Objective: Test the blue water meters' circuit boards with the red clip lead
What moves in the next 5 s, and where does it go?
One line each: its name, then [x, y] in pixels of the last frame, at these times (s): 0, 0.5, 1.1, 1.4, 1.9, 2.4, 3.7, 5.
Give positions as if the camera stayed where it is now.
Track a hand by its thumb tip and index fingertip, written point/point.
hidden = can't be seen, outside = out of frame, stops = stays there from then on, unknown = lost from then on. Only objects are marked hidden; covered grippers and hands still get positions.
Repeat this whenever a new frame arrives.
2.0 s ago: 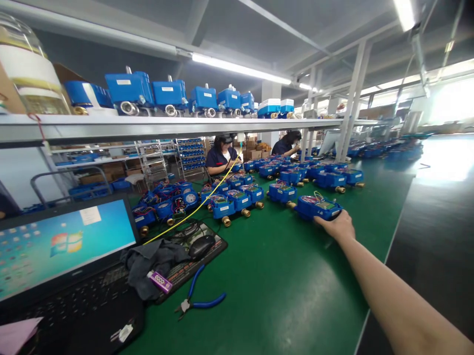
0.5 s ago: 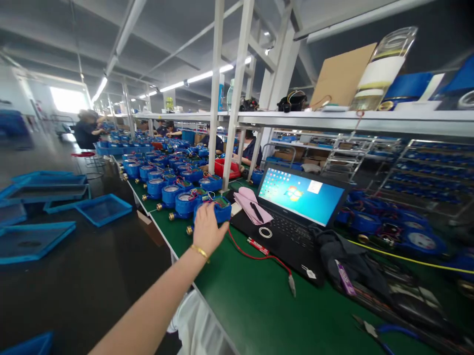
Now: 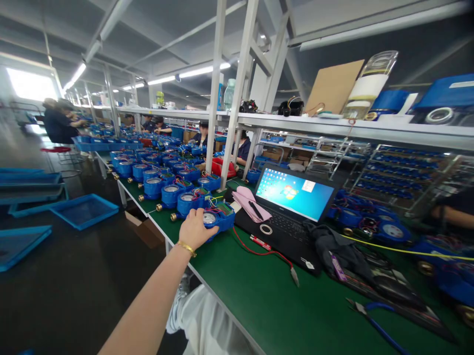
blue water meter: [216, 219] [239, 263] [245, 263] [248, 264] [248, 266] [246, 266] [248, 265] [246, 269]
blue-handled cutting pliers: [370, 315] [370, 315] [370, 313] [376, 310] [314, 273] [271, 256] [280, 260] [342, 272]
left hand: [215, 224]/[206, 212] [228, 277]/[224, 243] [243, 235]/[240, 237] [243, 237]/[241, 242] [243, 242]/[246, 237] [241, 243]/[246, 242] [245, 241]/[243, 245] [239, 244]/[240, 238]

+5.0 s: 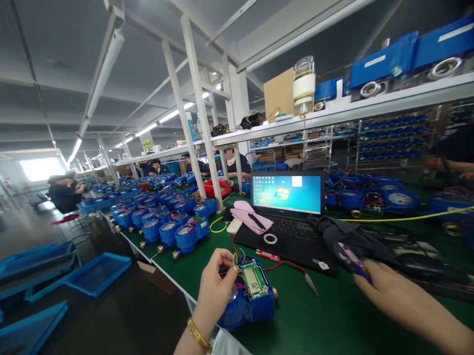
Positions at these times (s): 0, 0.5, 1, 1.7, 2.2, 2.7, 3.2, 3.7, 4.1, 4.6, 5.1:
blue-handled cutting pliers: [357, 266] [406, 298] stops
left hand: [233, 268]/[234, 261] [230, 271]/[236, 271] [231, 269]/[235, 273] [238, 264]/[239, 270] [230, 264]/[236, 277] [231, 264]/[235, 270] [234, 262]/[239, 271] [234, 263]/[239, 272] [237, 274]/[241, 273] [233, 262]/[236, 268] [227, 270]/[235, 272]

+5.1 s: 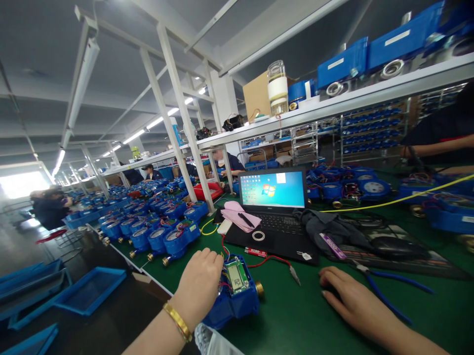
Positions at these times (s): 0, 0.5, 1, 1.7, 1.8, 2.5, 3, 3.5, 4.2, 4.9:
blue water meter: [230, 292] [229, 292] [228, 291] [230, 290] [230, 288] [231, 289] [233, 287] [237, 285] stops
red clip lead: [285, 261] [285, 261] [285, 261] [285, 261] [285, 261] [285, 261] [285, 261] [275, 264] [266, 248] [271, 252]
left hand: [212, 271]/[221, 272] [215, 268]/[218, 274] [220, 271]/[219, 276] [216, 268]/[220, 271] [217, 268]/[220, 271] [223, 268]/[221, 274] [223, 264]/[223, 253] [236, 281]/[229, 257] [229, 276]/[232, 259] [227, 277]/[232, 260]
right hand: [326, 291]/[322, 290] [326, 290]/[322, 290] [327, 289]/[322, 289] [328, 291]/[327, 290] [328, 291]/[327, 290] [328, 290]/[327, 290] [324, 283]/[321, 285] [278, 264]/[281, 269] [280, 268]/[274, 264] [272, 271]/[272, 265]

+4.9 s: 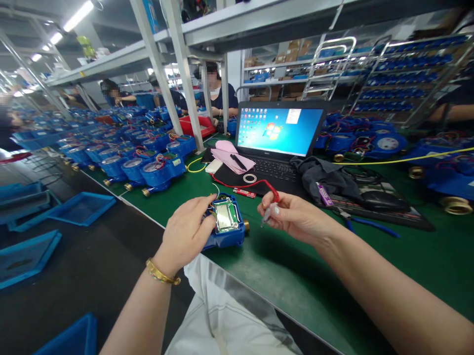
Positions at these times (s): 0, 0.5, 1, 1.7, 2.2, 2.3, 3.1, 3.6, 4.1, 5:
red clip lead: [273, 193] [228, 197] [226, 206] [225, 206] [223, 205] [223, 204] [223, 205] [227, 200] [226, 200] [220, 205]
right hand: [266, 213]/[264, 206] [228, 226]/[227, 223] [228, 232]/[226, 230] [226, 229]/[226, 230] [225, 228]/[226, 230] [224, 228]/[225, 231] [223, 228]/[226, 233] [226, 225]/[226, 225] [225, 225]/[226, 227] [220, 228]/[224, 232]

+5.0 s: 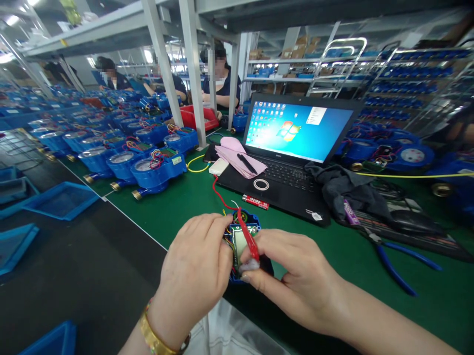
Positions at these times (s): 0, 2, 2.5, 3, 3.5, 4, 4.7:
red clip lead: [250, 240] hidden hidden [259, 216] [263, 217] [256, 223] [256, 228]

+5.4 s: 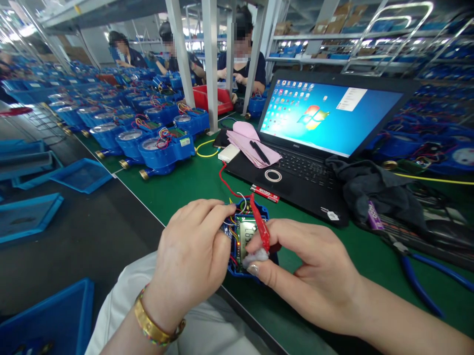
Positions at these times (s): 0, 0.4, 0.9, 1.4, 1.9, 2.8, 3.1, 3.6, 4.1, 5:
red clip lead: [261, 227] [259, 230] [253, 228] [252, 230] [251, 228] [254, 226] [258, 228] [270, 206] [277, 204] [269, 230]
left hand: [219, 227]/[235, 213] [220, 226]/[235, 214] [217, 220]/[231, 215] [217, 220]/[232, 216] [216, 219]/[229, 217] [217, 220]/[231, 214] [218, 221]/[231, 215] [217, 220]/[231, 213] [217, 228]/[233, 213] [236, 267]/[231, 222]
right hand: [253, 256]/[255, 263] [250, 258]/[252, 261] [248, 252]/[251, 263] [249, 256]/[252, 267] [248, 255]/[254, 267] [253, 260]/[251, 267] [259, 264]/[252, 274] [256, 245]/[252, 242] [261, 241]/[255, 231] [261, 265]/[257, 266]

